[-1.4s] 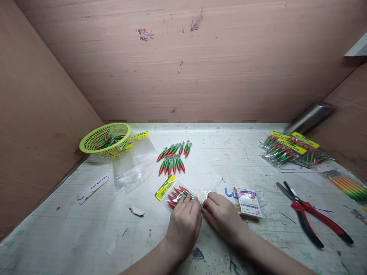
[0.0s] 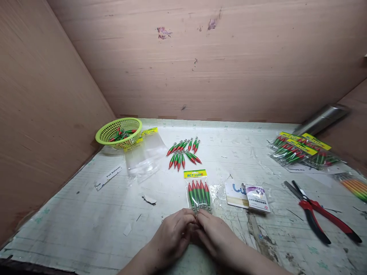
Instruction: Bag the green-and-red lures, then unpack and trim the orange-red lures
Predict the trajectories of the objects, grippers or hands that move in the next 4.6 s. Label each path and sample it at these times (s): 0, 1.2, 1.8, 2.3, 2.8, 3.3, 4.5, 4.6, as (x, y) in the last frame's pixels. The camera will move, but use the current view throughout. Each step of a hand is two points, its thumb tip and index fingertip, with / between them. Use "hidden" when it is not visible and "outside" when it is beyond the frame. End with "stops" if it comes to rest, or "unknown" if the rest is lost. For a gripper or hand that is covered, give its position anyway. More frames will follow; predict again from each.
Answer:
clear yellow-header bag filled with lures: (198, 193) (201, 195) (201, 185) (200, 186) (201, 184) (201, 184) (199, 183) (202, 177)
left hand: (187, 227)/(197, 227) (189, 216)/(194, 226) (195, 207)/(195, 212) (199, 209)/(199, 212) (197, 205)/(200, 207) (191, 204)/(194, 211) (192, 182)/(188, 186) (198, 183)/(189, 186)
right hand: (197, 230)/(193, 230) (224, 220)/(218, 226) (218, 207)/(215, 214) (216, 215)/(210, 215) (219, 217)/(211, 215) (218, 212)/(211, 216) (205, 182)/(212, 186) (201, 183)/(212, 185)

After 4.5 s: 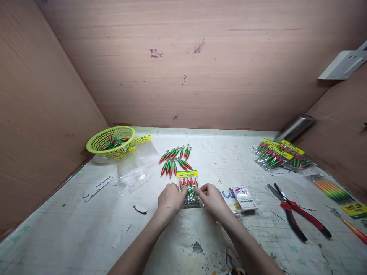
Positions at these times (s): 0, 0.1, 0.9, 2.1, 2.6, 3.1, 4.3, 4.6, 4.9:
clear yellow-header bag filled with lures: (189, 189) (191, 183) (273, 150) stops
white and purple cardboard sleeve: (239, 199) (239, 199) (220, 202) (188, 215) (189, 215) (193, 214) stops
green-and-red lure: (186, 164) (186, 164) (186, 164) (196, 179) (205, 201) (199, 220) stops
green-and-red lure: (182, 165) (182, 165) (182, 165) (199, 177) (207, 185) (209, 188) (201, 215) stops
green-and-red lure: (189, 153) (189, 153) (189, 153) (189, 153) (189, 153) (189, 153) (199, 205) (198, 209) (198, 209)
green-and-red lure: hidden hidden hidden (191, 165) (191, 165) (191, 165) (191, 165) (191, 164) (202, 186)
left hand: (184, 189)/(180, 193) (189, 190)/(181, 192) (233, 218)/(233, 197) (176, 242)/(189, 216) (186, 236)/(183, 200) (180, 231)/(185, 199) (190, 238)/(182, 192) (191, 233)/(189, 197) (189, 232)/(187, 200)
right hand: (196, 188)/(203, 192) (191, 189)/(202, 191) (263, 144)/(264, 142) (205, 182)/(204, 184) (214, 200)/(212, 201) (218, 188)/(217, 192) (209, 209)/(206, 210) (193, 168)/(195, 169) (208, 186)/(209, 187)

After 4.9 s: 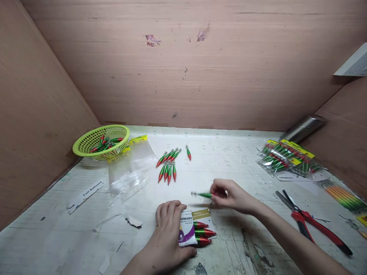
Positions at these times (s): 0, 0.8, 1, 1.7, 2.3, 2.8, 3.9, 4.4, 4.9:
white and purple cardboard sleeve: (193, 228) (194, 228) (194, 229) (193, 226) (188, 221) (196, 221) (200, 211) (200, 215) (205, 227)
clear bag with yellow header: (132, 162) (132, 162) (132, 162) (132, 162) (132, 162) (132, 162) (135, 156) (152, 159) (180, 177)
green-and-red lure: (201, 241) (201, 241) (201, 241) (201, 235) (200, 226) (208, 221) (211, 209) (214, 209) (216, 217)
green-and-red lure: (205, 233) (205, 233) (205, 233) (201, 228) (194, 220) (203, 219) (205, 206) (207, 205) (209, 212)
green-and-red lure: (200, 225) (200, 225) (200, 225) (199, 222) (188, 216) (197, 221) (200, 207) (200, 205) (203, 214)
green-and-red lure: (204, 196) (200, 218) (200, 218) (197, 217) (181, 213) (190, 221) (194, 206) (193, 204) (197, 212)
green-and-red lure: (189, 153) (193, 157) (209, 208) (194, 210) (175, 213) (185, 225) (189, 207) (187, 206) (192, 211)
left hand: (190, 251)/(187, 211) (193, 254)/(188, 213) (194, 254)/(189, 213) (192, 245)/(188, 213) (195, 235)/(177, 207) (193, 225)/(194, 211) (130, 153)/(125, 153) (154, 168)/(150, 161) (183, 191)/(183, 195)
right hand: (211, 195)/(212, 197) (194, 162)/(196, 163) (217, 208)/(218, 208) (199, 207)/(196, 207) (195, 246)/(193, 234) (207, 226)/(208, 226) (206, 218)/(206, 220) (208, 226)/(202, 225) (214, 236)/(210, 231)

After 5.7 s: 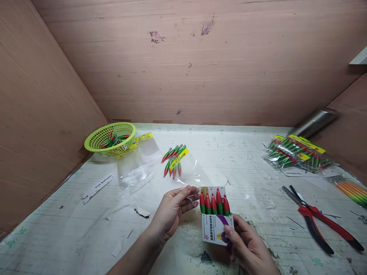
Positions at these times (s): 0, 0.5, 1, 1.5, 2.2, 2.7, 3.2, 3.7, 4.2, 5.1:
white and purple cardboard sleeve: (216, 219) (215, 219) (211, 221) (216, 220) (218, 222) (218, 222) (221, 223) (221, 218) (233, 230) (237, 222)
clear bag with yellow header: (189, 173) (185, 174) (186, 176) (190, 172) (189, 175) (191, 176) (191, 181) (200, 182) (194, 210) (198, 217)
green-and-red lure: (226, 206) (224, 205) (219, 206) (223, 206) (223, 206) (223, 205) (224, 206) (225, 196) (221, 207) (213, 202)
green-and-red lure: (220, 203) (217, 203) (212, 204) (216, 205) (216, 205) (215, 205) (216, 205) (219, 197) (219, 213) (211, 209)
green-and-red lure: (214, 205) (212, 205) (207, 207) (211, 207) (212, 210) (211, 209) (213, 210) (214, 201) (218, 219) (211, 217)
green-and-red lure: (208, 204) (206, 206) (202, 208) (205, 209) (207, 212) (206, 212) (208, 213) (210, 205) (216, 226) (212, 224)
green-and-red lure: (202, 203) (201, 207) (197, 210) (200, 211) (201, 214) (201, 215) (203, 215) (206, 208) (215, 233) (212, 233)
left hand: (194, 186)/(197, 191) (193, 186)/(197, 193) (196, 190)/(204, 197) (194, 187)/(200, 193) (196, 190)/(199, 194) (197, 190)/(203, 199) (193, 187)/(201, 198) (209, 201)/(220, 210) (207, 234)/(220, 194) (204, 233)/(213, 197)
right hand: (226, 225)/(219, 217) (227, 224)/(218, 216) (222, 224)/(214, 219) (229, 222)/(219, 216) (229, 225)/(221, 215) (230, 226)/(221, 213) (232, 225)/(225, 215) (234, 213)/(232, 203) (234, 215)/(232, 222) (224, 205)/(234, 206)

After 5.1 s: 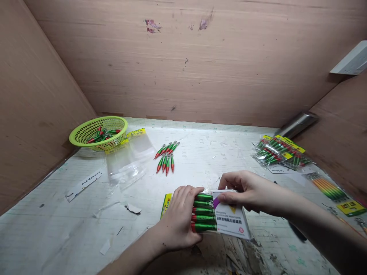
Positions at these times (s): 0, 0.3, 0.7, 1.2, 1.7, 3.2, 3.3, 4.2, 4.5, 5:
white and purple cardboard sleeve: (226, 215) (228, 217) (229, 205) (230, 188) (240, 188) stops
clear bag with yellow header: (189, 212) (188, 212) (184, 210) (177, 207) (177, 209) (175, 214) (175, 213) (175, 213) (175, 213) (174, 217)
green-and-red lure: (204, 197) (205, 200) (203, 201) (199, 198) (195, 197) hidden hidden hidden hidden (187, 197)
green-and-red lure: (202, 204) (202, 207) (201, 207) (195, 205) (193, 202) hidden hidden hidden hidden (182, 204)
green-and-red lure: (202, 212) (201, 213) (199, 214) (194, 212) (192, 209) hidden hidden hidden hidden (181, 210)
green-and-red lure: (202, 218) (200, 219) (198, 219) (194, 216) (192, 214) hidden hidden hidden hidden (179, 217)
green-and-red lure: (202, 227) (199, 226) (197, 223) (193, 220) (193, 219) hidden hidden hidden hidden (178, 224)
left hand: (195, 227)/(205, 192) (196, 227)/(204, 193) (194, 228)/(203, 195) (197, 231)/(197, 189) (200, 231)/(202, 186) (204, 217)/(198, 197) (204, 218)/(198, 200) (192, 209)/(195, 203) (192, 208)/(195, 199) (212, 224)/(213, 219)
right hand: (215, 200)/(224, 201) (216, 195)/(224, 201) (217, 186)/(224, 192) (229, 188)/(229, 189) (206, 196)/(202, 198) (207, 198)/(205, 196) (207, 198)/(205, 196) (205, 197)/(203, 196) (202, 197)/(200, 194) (199, 189)/(199, 190)

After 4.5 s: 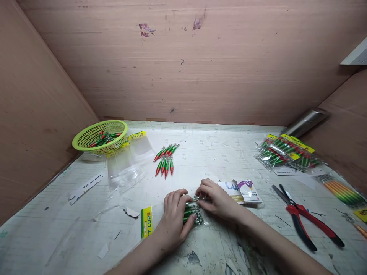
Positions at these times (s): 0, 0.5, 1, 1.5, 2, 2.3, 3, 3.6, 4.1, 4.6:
clear bag with yellow header: (173, 218) (172, 222) (182, 205) (186, 222) (184, 218) (182, 218) (182, 216) (183, 214) (182, 213) (187, 213)
green-and-red lure: hidden (185, 201) (191, 213) (198, 227) (198, 224) (199, 228) hidden hidden hidden (196, 211)
green-and-red lure: hidden (180, 209) (186, 216) (193, 224) hidden hidden hidden hidden hidden (191, 208)
green-and-red lure: hidden (179, 215) (183, 220) (188, 225) hidden hidden hidden hidden hidden (186, 209)
green-and-red lure: hidden (177, 222) (180, 224) (182, 227) hidden hidden hidden hidden hidden (182, 213)
green-and-red lure: hidden (175, 230) (177, 229) (178, 229) hidden hidden hidden hidden hidden (179, 218)
left hand: (190, 213)/(193, 203) (210, 230)/(212, 225) (187, 226)/(191, 239) (177, 274)/outside (198, 238)/(198, 250) (197, 242)/(202, 238) (199, 248)/(205, 223) (200, 241)/(205, 230) (199, 232)/(205, 235) (185, 243)/(185, 232)
right hand: (201, 201)/(199, 199) (198, 193)/(197, 194) (209, 208)/(214, 205) (212, 256)/(211, 259) (210, 258)/(213, 266) (211, 252)/(213, 257) (214, 250)/(212, 252) (211, 242)/(207, 242) (210, 238)/(210, 248) (209, 235)/(209, 245)

